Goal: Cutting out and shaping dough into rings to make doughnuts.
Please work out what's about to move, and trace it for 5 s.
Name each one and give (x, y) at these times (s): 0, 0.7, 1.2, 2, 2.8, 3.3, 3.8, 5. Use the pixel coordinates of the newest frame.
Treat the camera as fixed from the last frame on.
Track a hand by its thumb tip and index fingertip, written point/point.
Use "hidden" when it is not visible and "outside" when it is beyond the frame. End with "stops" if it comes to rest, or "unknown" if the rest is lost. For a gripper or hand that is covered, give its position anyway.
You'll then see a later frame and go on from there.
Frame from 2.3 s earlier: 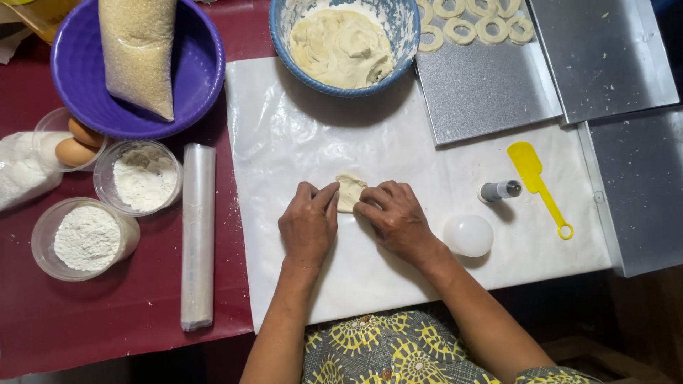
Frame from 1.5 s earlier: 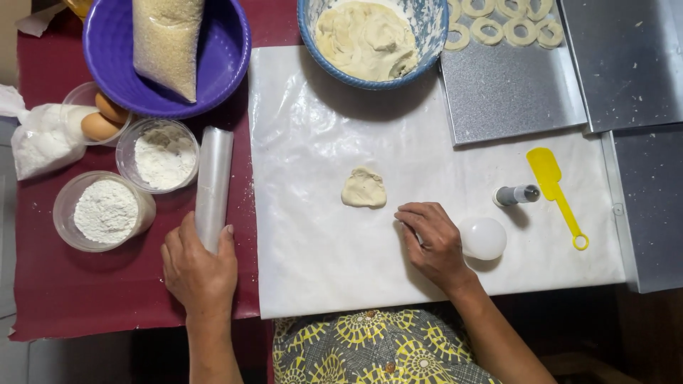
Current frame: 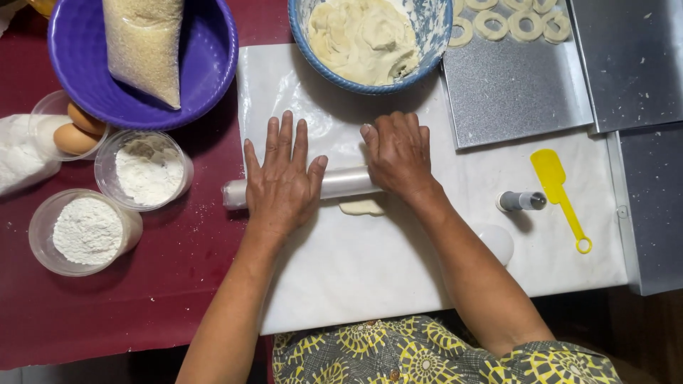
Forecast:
plastic-wrapped rolling pin: (315, 187) (320, 221) (321, 188) (320, 179) (322, 173) (318, 160) (347, 178) (377, 204)
left hand: (322, 159)/(302, 124) (333, 238)/(309, 195) (327, 168)/(304, 133) (323, 155)/(310, 125) (342, 165)/(318, 157) (330, 181)/(321, 143) (356, 195)/(347, 163) (363, 195)/(325, 155)
right hand: (366, 133)/(375, 138) (371, 216)/(392, 165) (371, 136)/(383, 131) (348, 238)/(355, 196) (357, 241)/(360, 210) (360, 242)/(360, 213) (392, 232)/(391, 218) (382, 194)/(406, 146)

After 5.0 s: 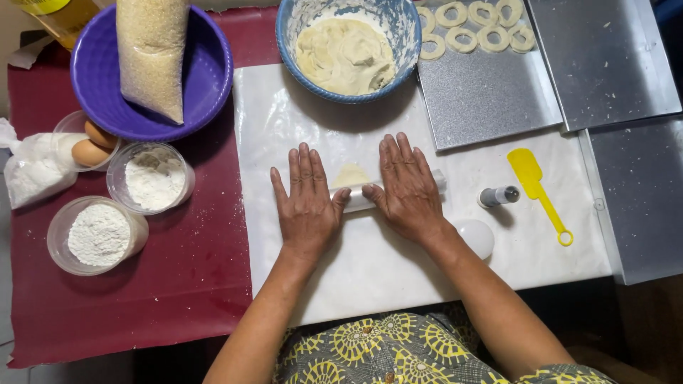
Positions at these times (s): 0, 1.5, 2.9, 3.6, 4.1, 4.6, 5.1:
plastic-wrapped rolling pin: (361, 196) (371, 176) (379, 228) (397, 193) (396, 189) (382, 211) (376, 233)
left hand: (348, 188)/(311, 153) (349, 185)/(344, 152) (330, 229)/(335, 200) (380, 161)/(374, 127) (376, 154)/(370, 119) (354, 204)/(349, 160) (335, 251)/(331, 211)
right hand: (365, 187)/(385, 141) (392, 175)/(404, 166) (386, 244)/(384, 210) (391, 198)/(417, 164) (389, 196)/(416, 161) (371, 246)/(397, 200) (371, 284)/(382, 242)

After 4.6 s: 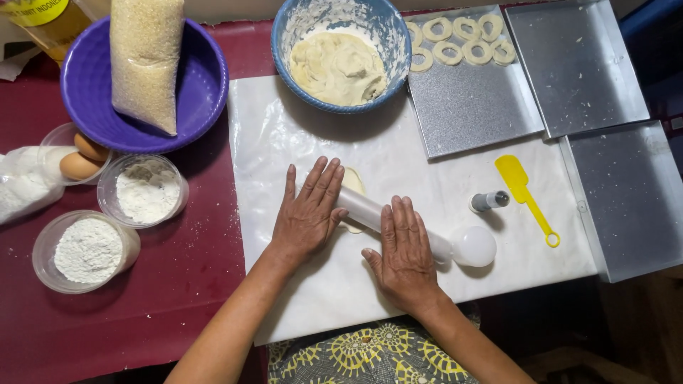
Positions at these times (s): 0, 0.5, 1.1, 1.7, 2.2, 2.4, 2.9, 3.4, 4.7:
plastic-wrapped rolling pin: (376, 217) (370, 238) (386, 221) (403, 197) (407, 199) (407, 200) (410, 174) (406, 165) (367, 200)
left hand: (348, 211)/(342, 168) (329, 257)/(325, 217) (361, 198)/(359, 159) (390, 152)/(385, 120) (363, 193)/(370, 170) (360, 196)/(371, 174) (363, 160)/(364, 133) (352, 161)/(362, 133) (342, 193)/(312, 158)
right hand: (365, 252)/(389, 206) (367, 289)/(376, 247) (375, 253)/(407, 206) (402, 202)/(429, 172) (403, 212)/(416, 186) (405, 216)/(413, 190) (407, 187)/(420, 157) (412, 179)/(421, 150) (364, 181)/(383, 149)

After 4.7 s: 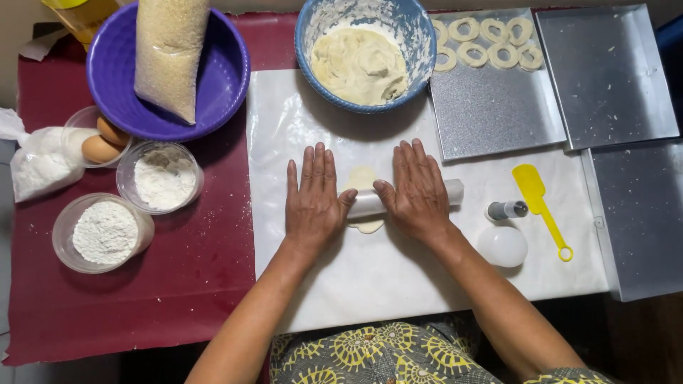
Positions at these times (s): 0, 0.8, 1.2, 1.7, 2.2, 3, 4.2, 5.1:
plastic-wrapped rolling pin: (380, 201) (386, 235) (390, 227) (391, 197) (391, 224) (392, 237) (379, 226) (347, 245)
left hand: (355, 192)/(327, 154) (356, 262)/(332, 221) (364, 243)/(340, 199) (371, 162)/(351, 133) (364, 228)/(344, 183) (344, 253)/(344, 220) (356, 249)/(335, 204) (333, 285)/(315, 262)
right hand: (378, 180)/(399, 149) (390, 260)/(410, 215) (389, 252)/(418, 208) (394, 181)/(423, 141) (390, 238)/(419, 194) (411, 251)/(408, 221) (375, 242)/(401, 197) (478, 272)/(484, 256)

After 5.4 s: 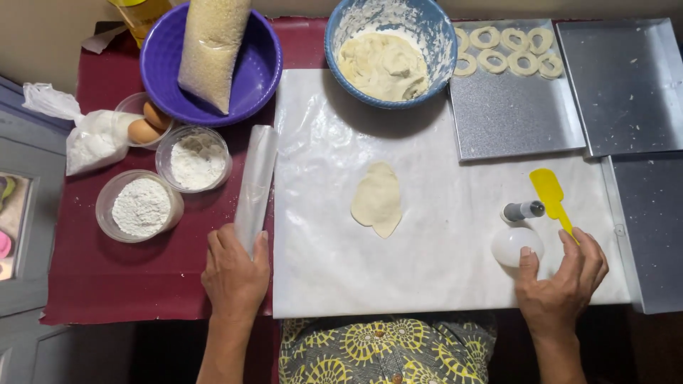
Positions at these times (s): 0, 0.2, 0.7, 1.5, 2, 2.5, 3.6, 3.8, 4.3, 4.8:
plastic-wrapped rolling pin: (252, 201) (238, 201) (239, 189) stops
translucent white plastic cup: (516, 246) (516, 246) (507, 237) (359, 189) (356, 186) (357, 183) (358, 184) (355, 185) (358, 184) (353, 188)
left hand: (265, 236)/(235, 230) (253, 230)/(223, 226) (259, 214)/(217, 196) (331, 173)/(319, 151) (332, 173)/(320, 151) (333, 172)/(321, 149) (337, 172)/(323, 144) stops
right hand: (530, 253)/(558, 238) (513, 247)/(561, 226) (493, 247)/(527, 217) (372, 213)/(363, 168) (375, 209)/(364, 163) (385, 212)/(352, 175) (369, 207)/(371, 167) (379, 209)/(357, 175) (365, 208)/(370, 168) (389, 209)/(347, 190)

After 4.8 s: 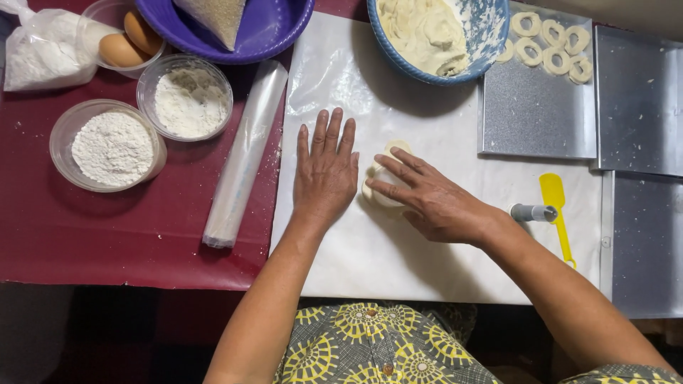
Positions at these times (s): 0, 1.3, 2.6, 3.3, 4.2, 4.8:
translucent white plastic cup: (394, 186) (453, 217) (396, 185) (394, 185) (394, 186) (451, 216)
right hand: (410, 210)/(372, 180) (453, 242)/(453, 191) (407, 212)/(383, 166) (405, 213)/(379, 172) (415, 206)/(379, 175) (459, 245)/(444, 195)

